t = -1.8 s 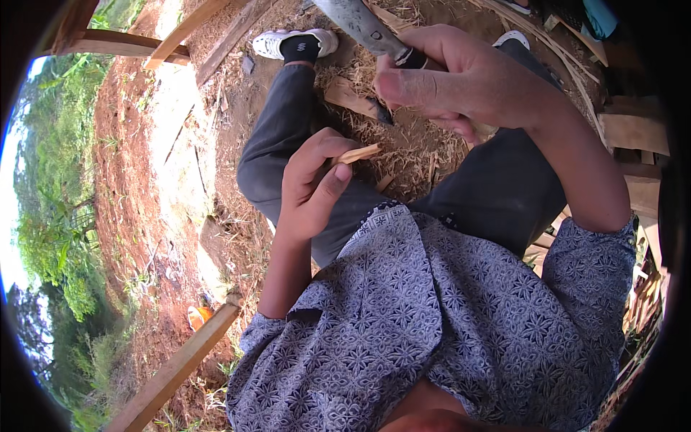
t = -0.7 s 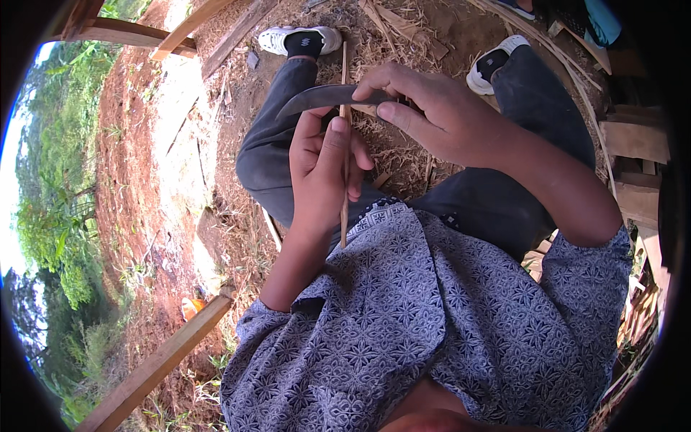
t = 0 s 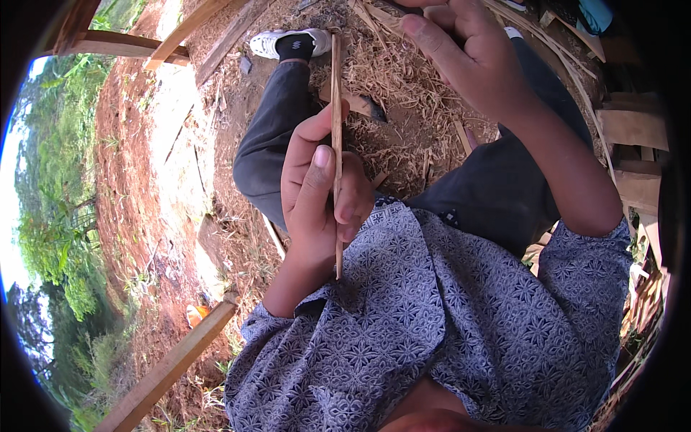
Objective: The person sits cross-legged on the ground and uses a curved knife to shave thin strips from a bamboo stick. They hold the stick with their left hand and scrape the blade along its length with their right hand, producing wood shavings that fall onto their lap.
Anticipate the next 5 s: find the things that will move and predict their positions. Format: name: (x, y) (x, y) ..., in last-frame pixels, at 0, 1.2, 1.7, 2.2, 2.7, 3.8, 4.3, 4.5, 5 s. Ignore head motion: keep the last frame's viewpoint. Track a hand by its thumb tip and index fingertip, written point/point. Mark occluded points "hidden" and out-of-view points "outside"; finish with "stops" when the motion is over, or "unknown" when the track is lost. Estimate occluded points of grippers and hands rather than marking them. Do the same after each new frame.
thin bamboo stick: (337, 154) (340, 143) (329, 158) (324, 126) (324, 126) (340, 129) (325, 144) (326, 131) (336, 125)
curved knife with wooden handle: (419, 9) (358, 101) (356, 93) (354, 86) (364, 56) (365, 66) (516, 32) (360, 67) (362, 77)
left hand: (314, 145)/(343, 101) (325, 121)/(347, 108) (313, 140)/(331, 108) (305, 102)/(316, 77) (305, 108)/(320, 80) (322, 110)/(339, 82) (302, 127)/(324, 94) (300, 112)/(324, 84) (312, 102)/(340, 92)
right hand: (417, 12)/outside (371, 117)/(371, 102) (422, 6)/outside (372, 97)/(371, 82) (380, 74)/(384, 61) (384, 86)/(377, 68) outside (377, 78)/(377, 60) (384, 89)/(378, 79)

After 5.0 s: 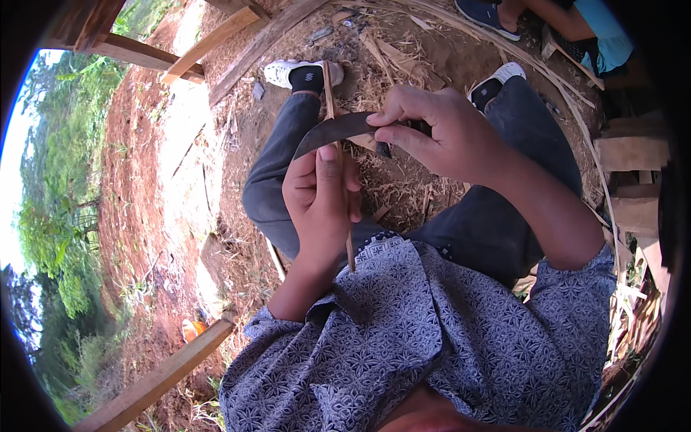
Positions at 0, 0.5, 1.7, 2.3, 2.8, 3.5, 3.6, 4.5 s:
thin bamboo stick: (341, 166) (332, 180) (349, 150) (344, 147) (352, 149) (356, 155) (357, 156) (367, 157)
curved knife with wooden handle: (367, 122) (502, 92) (456, 125) (430, 128) (417, 139) (402, 168) (400, 169) (387, 165)
left hand: (321, 145)/(347, 135) (313, 163)/(328, 130) (349, 150)/(340, 151) (330, 156)/(324, 156) (345, 149)/(339, 154) (336, 171)/(335, 173) (338, 173)/(336, 174) (368, 173)/(364, 170)
right hand: (386, 135)/(381, 125) (472, 4)/(473, 2) (460, 129)/(456, 121) (433, 131)/(429, 121) (415, 141)/(414, 132) (400, 167)/(399, 166) (399, 167)/(398, 167) (387, 166)/(392, 166)

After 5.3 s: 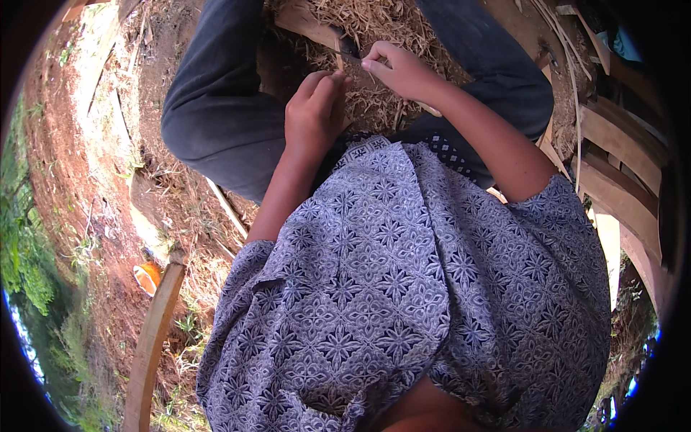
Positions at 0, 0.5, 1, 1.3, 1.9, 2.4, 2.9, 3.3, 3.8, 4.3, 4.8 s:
thin bamboo stick: (340, 64) (340, 59) (345, 62) (349, 59) (351, 64) (349, 62) (349, 62) (347, 63) (348, 56) (344, 59) (359, 65)
curved knife with wooden handle: (363, 64) (362, 73) (356, 60) (376, 52) (359, 61) (349, 46) (366, 69) (353, 58) (383, 63) (359, 65) (361, 51)
left hand: (344, 82)/(342, 76) (344, 81)/(342, 76) (347, 81)/(345, 75) (352, 83)/(350, 77) (354, 83)/(351, 81) (355, 83)/(351, 82) (352, 83)/(351, 79) (347, 79)/(344, 79) (343, 75)/(338, 74) (344, 73)/(335, 74) (364, 88)/(359, 85)
right hand: (365, 64)/(371, 66) (368, 77)/(375, 73) (357, 64)/(364, 61) (372, 55)/(378, 56) (360, 64)/(368, 63) (352, 51)/(360, 50) (367, 70)/(372, 73) (354, 64)/(362, 60) (377, 65)/(383, 65) (363, 67)/(367, 67) (362, 50)/(366, 50)

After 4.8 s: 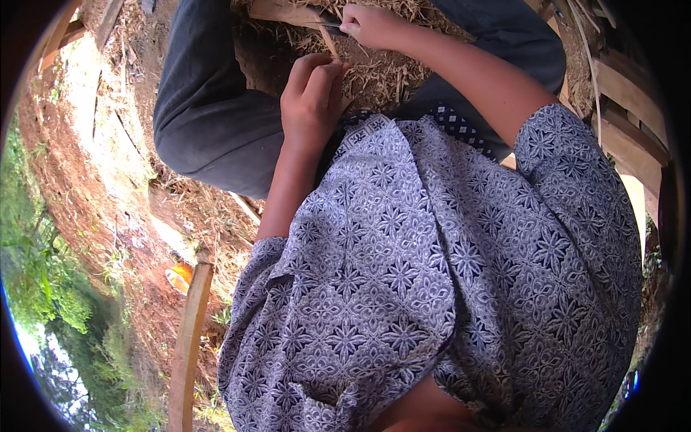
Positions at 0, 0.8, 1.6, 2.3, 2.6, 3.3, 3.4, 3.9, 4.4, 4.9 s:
curved knife with wooden handle: (340, 27) (334, 26) (342, 37) (347, 20) (364, 33) (335, 24) (341, 21) (351, 37) (334, 22) (354, 54)
right hand: (340, 26)/(346, 25) (335, 26)/(342, 22) (345, 35)/(352, 35) (345, 21)/(353, 24) (359, 30)/(369, 36) (338, 24)/(346, 22) (342, 20)/(350, 20) (355, 37)/(363, 35) (337, 21)/(346, 21) (357, 52)/(363, 48)

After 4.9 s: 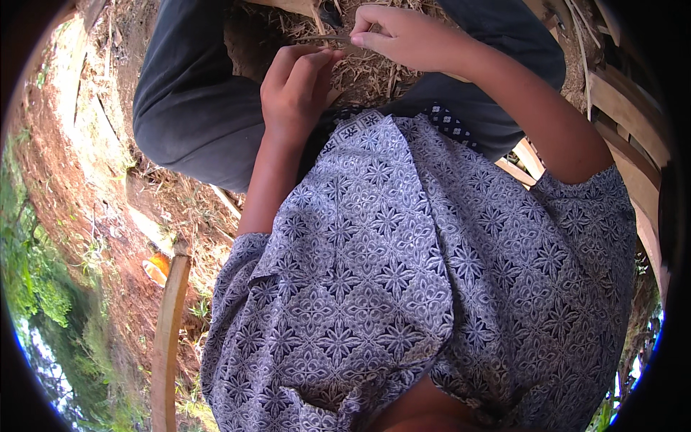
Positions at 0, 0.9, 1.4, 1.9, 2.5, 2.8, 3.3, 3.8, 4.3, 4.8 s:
thin bamboo stick: (322, 31) (330, 36) (335, 36) (329, 33) (333, 38) (330, 37) (324, 28) (327, 32) (331, 30) (323, 29)
curved knife with wooden handle: (350, 40) (349, 19) (350, 31) (342, 14) (336, 20) (327, 17) (340, 6) (348, 31) (343, 12) (350, 31)
left hand: (333, 54)/(328, 54) (341, 59)/(338, 57) (340, 70)/(352, 62) (341, 62)/(345, 51) (343, 67)/(349, 60) (337, 66)/(345, 56) (336, 55)/(333, 50) (338, 56)/(333, 53) (343, 59)/(338, 56) (336, 55)/(331, 52)
right hand: (354, 38)/(360, 35) (358, 23)/(364, 23) (353, 31)/(359, 27) (344, 18)/(350, 20) (337, 20)/(344, 18) (329, 16)/(337, 15) (342, 11)/(350, 13) (351, 31)/(357, 29) (343, 12)/(350, 12) (354, 30)/(360, 27)

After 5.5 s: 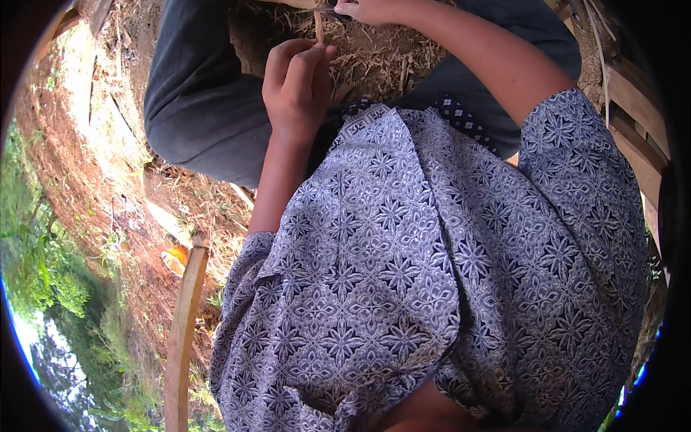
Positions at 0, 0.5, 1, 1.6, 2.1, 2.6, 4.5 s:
thin bamboo stick: (320, 29) (312, 28) (316, 26) (319, 25) (301, 24) (313, 17) (297, 32)
curved knife with wooden handle: (335, 10) (343, 13) (331, 10) (336, 6) (360, 39) (353, 28) (314, 37)
left hand: (331, 49)/(325, 49) (312, 45)/(305, 47) (323, 46)/(318, 47) (325, 47)/(321, 44) (291, 38)/(284, 41) (294, 41)/(288, 47) (305, 50)/(298, 55)
right hand: (339, 7)/(347, 6) (346, 15)/(352, 13) (335, 11)/(345, 9) (320, 2)/(336, 2) outside/(318, 2) outside (321, 36)/(324, 29)

